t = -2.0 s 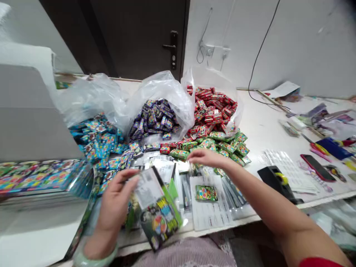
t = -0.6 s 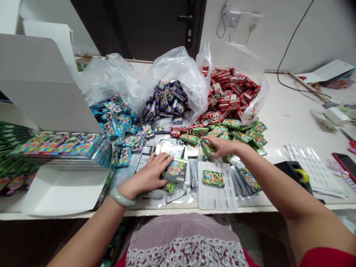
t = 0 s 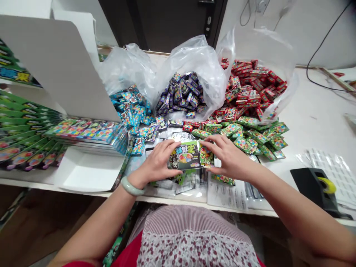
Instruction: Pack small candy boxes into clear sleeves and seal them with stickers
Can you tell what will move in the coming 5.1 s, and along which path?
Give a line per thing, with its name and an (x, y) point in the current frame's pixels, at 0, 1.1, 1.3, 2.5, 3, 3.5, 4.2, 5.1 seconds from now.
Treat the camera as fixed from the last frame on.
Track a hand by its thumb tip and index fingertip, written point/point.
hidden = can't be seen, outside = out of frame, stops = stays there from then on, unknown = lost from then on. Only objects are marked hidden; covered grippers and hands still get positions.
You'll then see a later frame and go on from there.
clear sleeve with black-green print: (184, 156) (173, 154) (172, 154) (166, 156) (163, 155) (168, 158) (173, 155) (148, 162)
purple candy box: hidden hidden hidden (185, 113) (189, 103) (198, 132) (188, 149) hidden
left hand: (181, 171)/(182, 144) (173, 166)/(172, 142) (172, 165)/(170, 141) (167, 167)/(162, 142) (161, 167)/(157, 142) (168, 170)/(163, 145) (172, 170)/(169, 143) (153, 180)/(141, 148)
right hand: (208, 166)/(199, 143) (229, 115)/(236, 111) (233, 119)/(237, 113) (186, 132)/(183, 135) (193, 107)/(192, 104) (204, 122)/(204, 122) (196, 164)/(184, 146) (144, 122)/(141, 116)

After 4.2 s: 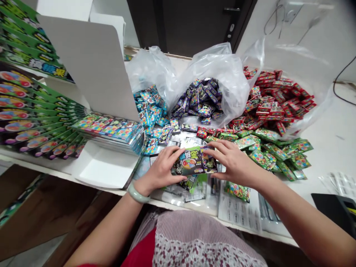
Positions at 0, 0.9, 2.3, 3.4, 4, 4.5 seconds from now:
clear sleeve with black-green print: (189, 162) (164, 166) (177, 162) (187, 166) (195, 196) (195, 196)
blue candy box: hidden (158, 122) (209, 144) (202, 150) (199, 172) (198, 175)
left hand: (186, 177)/(186, 149) (168, 185)/(159, 151) (177, 177)/(174, 149) (189, 172)/(184, 151) (188, 170)/(188, 171) (194, 173)/(192, 171)
right hand: (212, 173)/(202, 153) (160, 124)/(157, 117) (209, 155)/(207, 129) (205, 160)/(203, 148) (210, 175)/(211, 176) (203, 176)/(207, 173)

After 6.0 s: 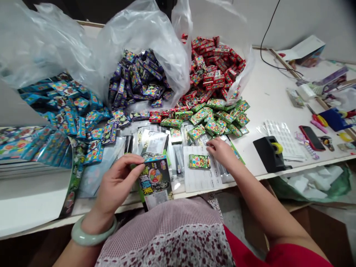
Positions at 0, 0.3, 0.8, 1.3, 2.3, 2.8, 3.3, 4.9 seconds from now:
clear sleeve with black-green print: (155, 182) (157, 182) (157, 185) (157, 182) outside outside stops
clear sleeve with black-green print: hidden hidden hidden hidden (153, 164) (153, 164) (153, 158) (142, 174)
left hand: (141, 166)/(142, 164) (142, 166)/(142, 164) (146, 167)/(146, 167) (150, 165)/(146, 166) outside (156, 172)/(143, 152) (156, 172)/(144, 150) (129, 160)/(133, 151)
right hand: (210, 147)/(208, 146) (213, 149)/(213, 150) (147, 163)/(152, 165) (148, 160)/(155, 162) (145, 162)/(151, 163) (149, 151)/(151, 136) (152, 143)/(155, 139) unknown

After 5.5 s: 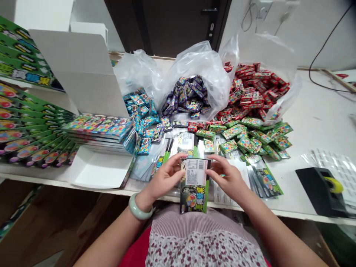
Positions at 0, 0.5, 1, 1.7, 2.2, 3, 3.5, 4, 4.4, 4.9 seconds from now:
clear sleeve with black-green print: (194, 185) (193, 186) (192, 190) (194, 187) (197, 183) (193, 185) (193, 184) (181, 165) (174, 154) (175, 156)
green candy box: hidden hidden hidden hidden hidden hidden hidden hidden (249, 141) (193, 167)
left hand: (187, 170)/(189, 157) (187, 162)/(189, 158) (191, 163)/(190, 165) (190, 169)/(190, 167) (189, 162)/(190, 162) (191, 165)/(192, 163) (194, 163)/(190, 163) unknown
right hand: (209, 171)/(207, 159) (208, 164)/(208, 160) (203, 165)/(205, 169) (206, 171)/(204, 171) (236, 159)/(234, 158) (196, 161)/(199, 163) (195, 158)/(197, 159) (234, 141)/(232, 140) (254, 143)/(255, 144) (199, 188)/(195, 167)

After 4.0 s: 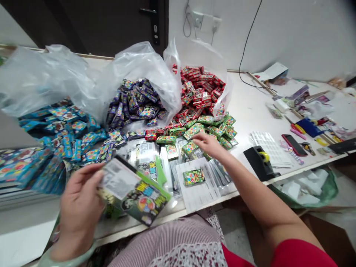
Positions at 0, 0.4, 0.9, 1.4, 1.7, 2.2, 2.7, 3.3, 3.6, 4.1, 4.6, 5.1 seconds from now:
clear sleeve with black-green print: (136, 189) (129, 177) (125, 183) (141, 180) (140, 177) (144, 184) (132, 179) (125, 180) (136, 178) (142, 176) (140, 180) (117, 184)
green candy box: hidden (205, 141) (150, 188) (173, 163) (168, 160) (162, 175) hidden hidden hidden hidden hidden hidden
red candy box: hidden hidden hidden hidden hidden hidden (177, 118) (183, 134) (190, 148) (178, 147) (155, 171) hidden
purple candy box: hidden hidden hidden hidden hidden hidden hidden hidden hidden hidden (137, 127) (138, 117)
right hand: (190, 145)/(190, 144) (208, 141)/(210, 141) (160, 210)/(150, 190) (175, 175)/(170, 154) (170, 171)/(164, 152) (165, 192)/(156, 164) (174, 127)/(172, 127) (186, 131)/(182, 131) (193, 138)/(189, 132) (182, 158)/(175, 138) (160, 186)/(145, 159) (144, 124)/(142, 117)

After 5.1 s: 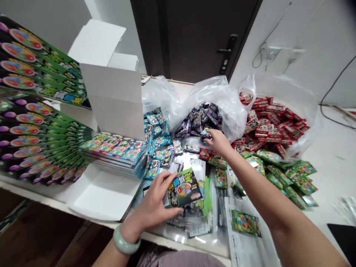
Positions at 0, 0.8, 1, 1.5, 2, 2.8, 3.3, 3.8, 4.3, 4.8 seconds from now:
clear sleeve with black-green print: (182, 189) (186, 189) (189, 188) (192, 189) (197, 198) (170, 196) (166, 189) (177, 189) (196, 199) (200, 204)
purple candy box: (206, 134) (223, 163) (224, 166) (224, 180) (221, 200) hidden hidden hidden hidden hidden
blue candy box: hidden hidden hidden hidden hidden (158, 143) (195, 160) (204, 170) (221, 197) (217, 189)
left hand: (178, 207)/(177, 173) (183, 204)/(183, 174) (186, 203)/(187, 174) (188, 207)/(187, 174) (191, 218)/(194, 180) (172, 222)/(163, 180) (167, 210)/(160, 176) (177, 210)/(173, 176) (192, 219)/(194, 181) (201, 211)/(196, 183)
right hand: (206, 141)/(206, 134) (238, 161)/(230, 159) (222, 173)/(229, 158) (228, 191)/(218, 172) (225, 205)/(212, 187) (160, 148)/(156, 145) (200, 159)/(191, 160) (205, 179)/(200, 161) (220, 213)/(209, 187) (217, 200)/(215, 186)

